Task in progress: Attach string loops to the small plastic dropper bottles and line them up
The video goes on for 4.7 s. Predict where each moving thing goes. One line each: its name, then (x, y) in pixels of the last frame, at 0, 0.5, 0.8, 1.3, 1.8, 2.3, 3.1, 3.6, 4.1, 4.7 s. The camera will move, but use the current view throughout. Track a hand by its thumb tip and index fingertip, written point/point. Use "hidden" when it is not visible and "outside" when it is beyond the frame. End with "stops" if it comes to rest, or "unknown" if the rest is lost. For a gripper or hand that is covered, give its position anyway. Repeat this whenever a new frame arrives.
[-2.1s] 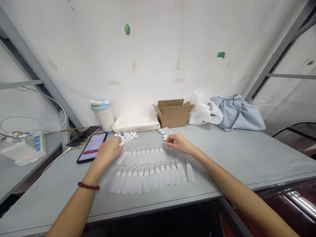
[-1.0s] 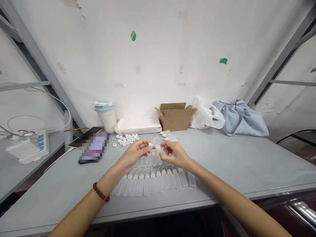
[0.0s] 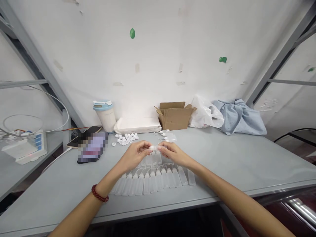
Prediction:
small translucent dropper bottle: (157, 149) (159, 151) (159, 152) (160, 156) (161, 155) (159, 153) (159, 150) stops
small white plastic cap: (152, 148) (154, 150) (154, 152) (154, 157) (155, 155) (154, 153) (153, 149) stops
left hand: (154, 150)/(155, 150) (153, 151)/(156, 150) (155, 153)/(155, 155) (156, 154)/(153, 165) (157, 157)/(156, 157) (157, 154)/(155, 161) (157, 151)/(157, 153) stops
right hand: (159, 146)/(161, 154) (159, 144)/(162, 157) (160, 144)/(162, 158) (158, 148)/(167, 158) (159, 146)/(166, 157) (157, 149)/(163, 157) (159, 145)/(166, 155) (159, 148)/(160, 150) (159, 147)/(159, 148) (160, 145)/(163, 151)

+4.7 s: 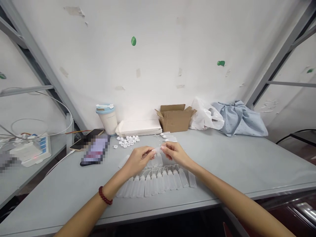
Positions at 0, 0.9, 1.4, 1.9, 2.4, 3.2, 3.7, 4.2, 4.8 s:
small translucent dropper bottle: (159, 149) (162, 151) (165, 144) (171, 135) stops
small translucent dropper bottle: hidden hidden (160, 159) (160, 159) (160, 159) (163, 150) (157, 159) (158, 160) (158, 156)
small white plastic cap: (155, 151) (156, 154) (159, 145) (166, 137) hidden hidden hidden hidden hidden
small white plastic cap: hidden hidden hidden hidden hidden (147, 148) (151, 152) (153, 158) (153, 154)
left hand: (156, 152)/(157, 157) (157, 156)/(153, 166) (146, 148)/(147, 148) (124, 147)/(126, 145) (128, 149)/(127, 150) (149, 148)/(145, 150) (155, 155)/(151, 154) (158, 162)/(152, 161) (156, 152)/(153, 163)
right hand: (161, 147)/(164, 153) (160, 150)/(160, 151) (165, 142)/(164, 143) (172, 136)/(172, 134) (168, 141)/(167, 141) (160, 154)/(161, 155) (159, 163)/(162, 161) (160, 161)/(162, 159) (160, 154)/(164, 155)

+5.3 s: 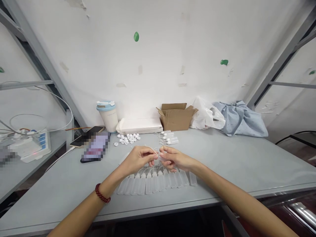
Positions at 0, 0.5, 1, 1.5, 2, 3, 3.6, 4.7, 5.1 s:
small translucent dropper bottle: (160, 157) (160, 155) (162, 155) (161, 151) (162, 152) (161, 151) (167, 139) (171, 138) (173, 139)
small white plastic cap: (156, 156) (155, 155) (157, 154) (156, 154) (157, 154) (156, 153) (162, 139) (166, 137) hidden
left hand: (158, 156)/(158, 161) (157, 152)/(153, 164) (158, 155)/(157, 158) (157, 150)/(152, 162) (159, 156)/(155, 160) (158, 153)/(151, 165) (128, 142)/(131, 142) (118, 147)/(118, 148) (122, 144)/(121, 144)
right hand: (161, 154)/(165, 155) (161, 153)/(165, 154) (162, 151)/(166, 153) (161, 150)/(162, 149) (163, 144)/(167, 149) (160, 150)/(163, 151) (168, 138)/(166, 137) (174, 138)/(169, 136) (162, 156)/(156, 154)

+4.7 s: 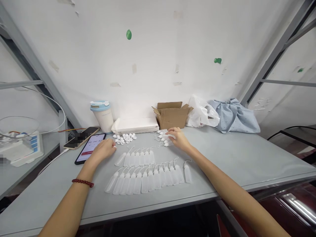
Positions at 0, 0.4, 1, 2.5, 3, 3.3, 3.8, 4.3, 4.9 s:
small translucent dropper bottle: (152, 157) (152, 157) (156, 152) (154, 153) (155, 152) stops
small white plastic cap: hidden hidden (137, 145) (150, 152) stops
left hand: (114, 148)/(114, 148) (117, 144)/(117, 144) (140, 145)/(138, 144) (152, 150)/(149, 160) (152, 150)/(151, 157) (151, 149)/(148, 159) (151, 150)/(149, 158) (152, 152)/(151, 158) (150, 147)/(147, 157)
right hand: (170, 136)/(166, 135) (157, 155)/(152, 153) (157, 150)/(154, 153) (155, 151)/(157, 152) (155, 150)/(156, 149) (155, 149)/(155, 154) (154, 150)/(156, 151) (155, 148)/(157, 154) (154, 151)/(152, 150)

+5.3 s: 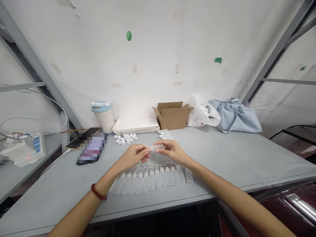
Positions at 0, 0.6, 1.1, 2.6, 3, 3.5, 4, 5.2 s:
small translucent dropper bottle: (157, 148) (163, 141) (168, 137) (169, 138) hidden hidden hidden hidden
small translucent dropper bottle: hidden (148, 158) (148, 158) (154, 155) (155, 145) (151, 149) (152, 153) (155, 152)
small white plastic cap: (151, 149) (157, 140) (163, 137) hidden hidden hidden hidden hidden
small white plastic cap: hidden hidden hidden (136, 142) (142, 149) (145, 146) (147, 152) (149, 151)
left hand: (151, 148)/(150, 157) (134, 141)/(136, 144) (127, 146)/(133, 143) (140, 144)/(136, 143) (146, 152)/(143, 150) (146, 145)/(146, 146) (148, 153)/(148, 155) (151, 152)/(148, 160)
right hand: (156, 150)/(153, 146) (162, 141)/(159, 140) (169, 139)/(164, 136) (166, 158)/(152, 161) (162, 150)/(153, 151) (155, 156)/(153, 154) (155, 154)/(156, 155) (157, 147)/(159, 150)

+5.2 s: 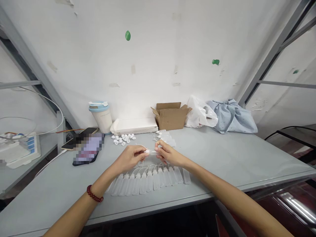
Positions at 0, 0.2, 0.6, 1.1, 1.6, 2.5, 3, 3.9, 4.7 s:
small translucent dropper bottle: (154, 153) (154, 152) (153, 151) (155, 150) (154, 154) (168, 135) (168, 137) (168, 137) hidden
small translucent dropper bottle: (186, 176) (186, 176) (186, 176) (186, 176) (186, 176) (186, 176) (186, 176) (189, 176) (170, 151)
small white plastic cap: (148, 151) (148, 151) (148, 151) (150, 150) (156, 143) (162, 134) hidden hidden hidden
left hand: (150, 153)/(147, 160) (150, 153)/(149, 158) (149, 149)/(144, 162) (151, 151)/(148, 160) (153, 154)/(143, 165) (123, 146)/(127, 145) (127, 147)/(125, 151) (128, 148)/(124, 151) (149, 152)/(146, 153)
right hand: (155, 147)/(157, 150) (155, 146)/(158, 149) (153, 153)/(152, 151) (155, 148)/(154, 152) (155, 150)/(158, 157) (167, 133)/(165, 131) (183, 153)/(180, 157) (183, 176)/(186, 179) (170, 153)/(170, 152)

